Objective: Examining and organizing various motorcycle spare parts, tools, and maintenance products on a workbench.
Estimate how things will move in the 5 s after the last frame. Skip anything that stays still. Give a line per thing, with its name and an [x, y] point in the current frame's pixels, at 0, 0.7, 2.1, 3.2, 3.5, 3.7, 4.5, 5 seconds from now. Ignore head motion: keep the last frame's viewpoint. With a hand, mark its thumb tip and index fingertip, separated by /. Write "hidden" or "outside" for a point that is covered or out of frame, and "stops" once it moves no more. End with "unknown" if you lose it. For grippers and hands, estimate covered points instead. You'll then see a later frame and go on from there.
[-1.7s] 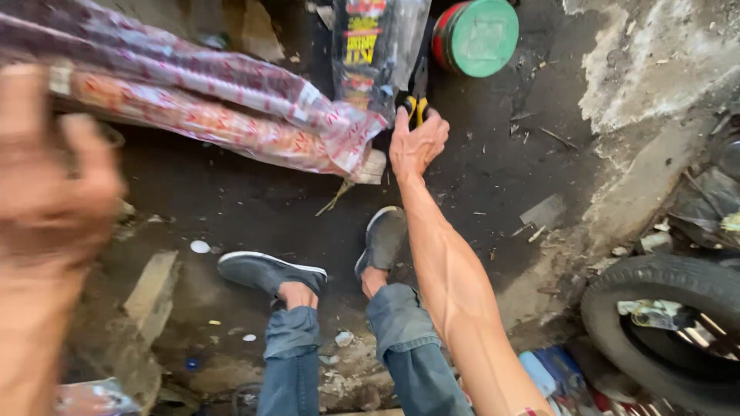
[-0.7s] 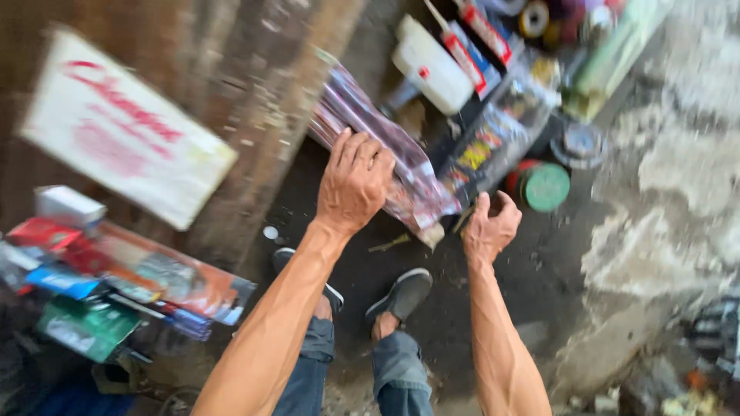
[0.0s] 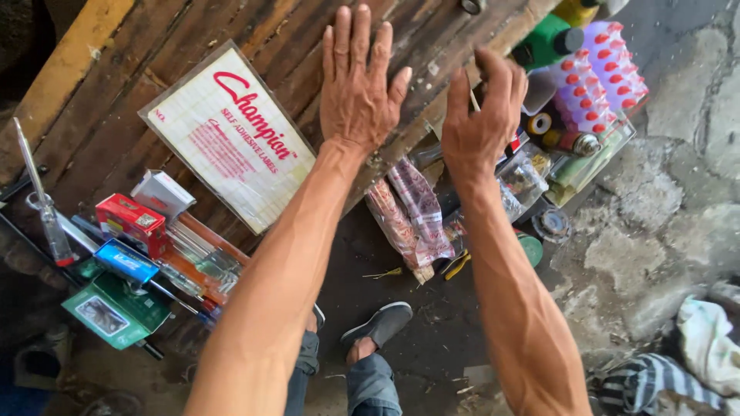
dark steel wrench: hidden outside outside [529, 223] [503, 247] [490, 250] [469, 241] [464, 237]
left hand: [409, 67]/[386, 18] [398, 64]/[364, 7] [401, 58]/outside [446, 220]/[441, 220] [459, 279]/[458, 274] [457, 278]/[455, 274] [447, 261]/[443, 259] [430, 260]/[425, 257]
right hand: [462, 70]/[482, 51] outside [450, 25]/[462, 20] [505, 258]/[504, 259] [480, 277]/[480, 278] [472, 277]/[473, 278] [457, 260]/[458, 262] [451, 257]/[454, 257]

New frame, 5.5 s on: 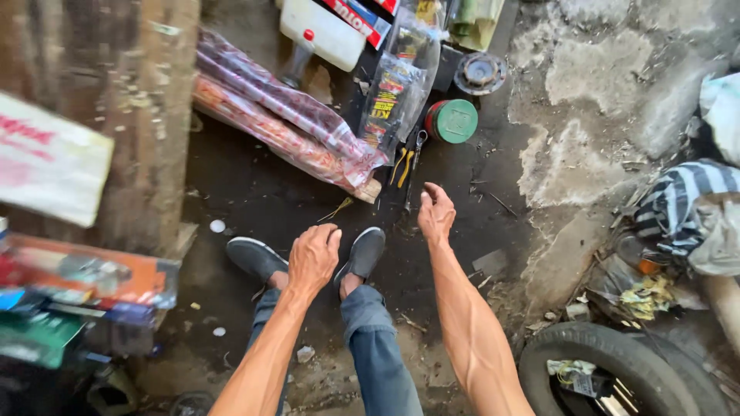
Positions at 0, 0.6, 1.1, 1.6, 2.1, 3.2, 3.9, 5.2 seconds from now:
left hand: [338, 233]/[333, 229] [306, 342]/[293, 317] outside outside unknown
right hand: [426, 192]/[427, 182] [445, 258]/[446, 240] [563, 389]/[554, 351] outside outside unknown

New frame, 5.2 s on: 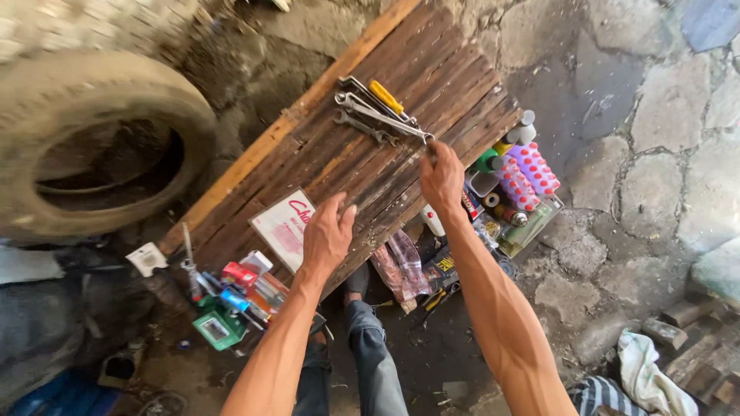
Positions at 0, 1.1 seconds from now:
long silver wrench: [385, 118] [384, 140]
left hand: [354, 209]/[343, 194] [355, 241]/[348, 232]
right hand: [425, 154]/[430, 144] [410, 172]/[413, 168]

